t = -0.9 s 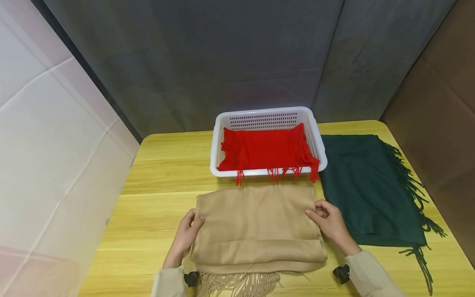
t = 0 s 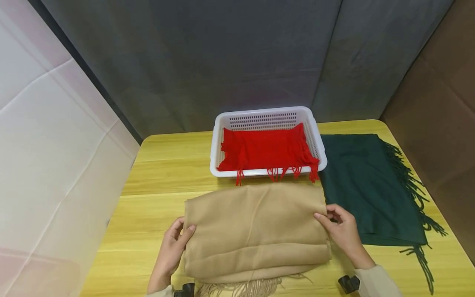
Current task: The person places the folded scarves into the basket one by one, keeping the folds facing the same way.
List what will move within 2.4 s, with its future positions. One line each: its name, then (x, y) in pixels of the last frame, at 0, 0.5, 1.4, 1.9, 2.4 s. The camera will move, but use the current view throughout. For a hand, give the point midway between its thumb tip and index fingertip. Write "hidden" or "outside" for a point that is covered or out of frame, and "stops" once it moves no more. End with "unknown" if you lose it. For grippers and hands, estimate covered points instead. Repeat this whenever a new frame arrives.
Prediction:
beige fringed scarf: (258, 230) (259, 223) (264, 192) (263, 175) hidden
left hand: (187, 220) (185, 215) (187, 185) (186, 167) unknown
right hand: (308, 213) (313, 204) (321, 175) (320, 156) unknown

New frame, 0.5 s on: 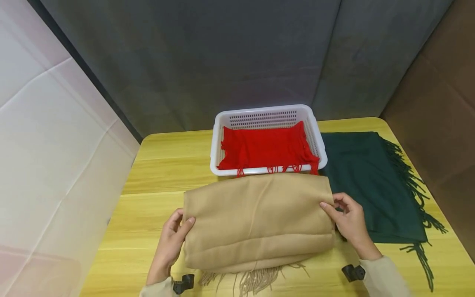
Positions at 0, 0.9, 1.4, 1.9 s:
beige fringed scarf: (259, 221) (264, 190) (264, 173) hidden
left hand: (186, 214) (187, 183) (186, 166) unknown
right hand: (313, 202) (321, 173) (321, 154) unknown

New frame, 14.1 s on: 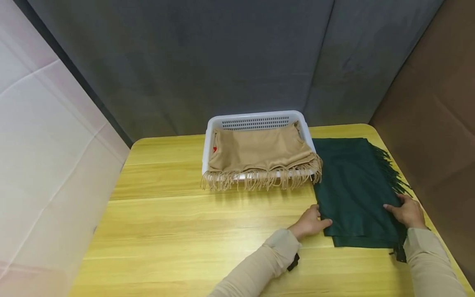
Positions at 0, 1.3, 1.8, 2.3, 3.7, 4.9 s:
dark green fringed scarf: (357, 190) (358, 190) (357, 190) (356, 191) (343, 202) (324, 214)
left hand: (313, 212) (318, 224) (312, 222) (310, 222) (281, 213) (256, 200)

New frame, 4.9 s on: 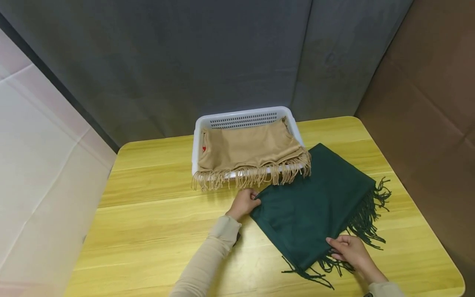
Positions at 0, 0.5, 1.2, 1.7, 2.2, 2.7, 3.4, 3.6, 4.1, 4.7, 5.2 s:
dark green fringed scarf: (315, 206) (307, 211) (298, 214) (289, 218) (286, 218) (286, 219) (287, 219) (287, 219) (287, 218) (286, 219) (280, 225)
left hand: (249, 198) (239, 198) (231, 197) (223, 193) (221, 192) (217, 206) (220, 221) (223, 226) (228, 227) (227, 225) (219, 226)
right hand: (317, 242) (304, 249) (287, 256) (273, 262) (266, 266) (284, 245) (328, 197) (329, 194) (328, 193) (322, 201) (318, 214)

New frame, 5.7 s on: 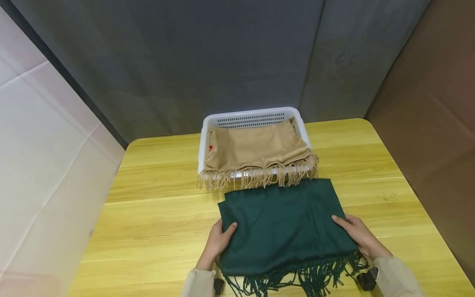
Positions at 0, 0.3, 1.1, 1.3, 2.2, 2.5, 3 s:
dark green fringed scarf: (285, 228) (285, 227) (286, 227) (287, 228) (290, 233) (290, 224) (279, 200)
left hand: (224, 219) (223, 213) (223, 214) (223, 214) (217, 213) (209, 208) (200, 185)
right hand: (321, 214) (321, 210) (325, 206) (327, 206) (346, 210) (353, 205) (341, 181)

